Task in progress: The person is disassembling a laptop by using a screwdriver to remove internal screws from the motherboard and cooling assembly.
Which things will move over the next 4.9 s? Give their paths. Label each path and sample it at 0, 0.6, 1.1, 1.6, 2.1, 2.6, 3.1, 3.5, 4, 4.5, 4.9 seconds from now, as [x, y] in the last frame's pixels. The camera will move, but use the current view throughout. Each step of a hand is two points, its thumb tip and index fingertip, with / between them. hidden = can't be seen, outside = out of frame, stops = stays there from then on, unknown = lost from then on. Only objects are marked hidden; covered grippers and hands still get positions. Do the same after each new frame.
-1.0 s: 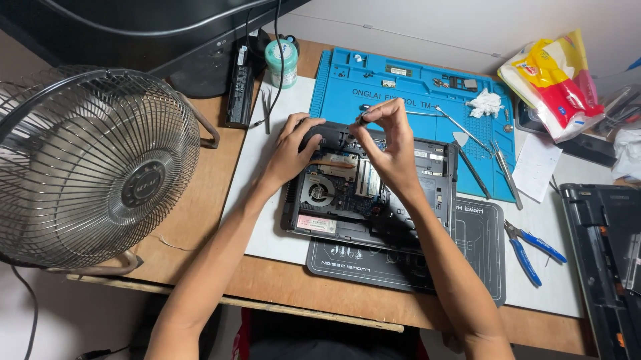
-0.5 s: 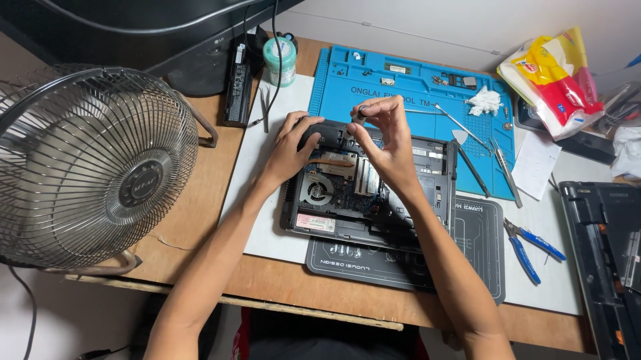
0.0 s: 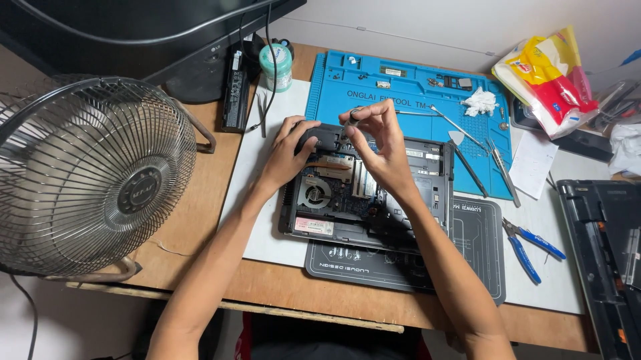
right hand: [347, 130]/[357, 118] [341, 133]/[354, 120] [350, 127]/[359, 116] [345, 133]/[360, 123] [348, 130]/[358, 120] [343, 132]/[354, 120] [344, 133]/[356, 122] [339, 136]/[349, 127] [334, 136]/[341, 124] [353, 126]/[367, 119] [353, 125]/[360, 117]

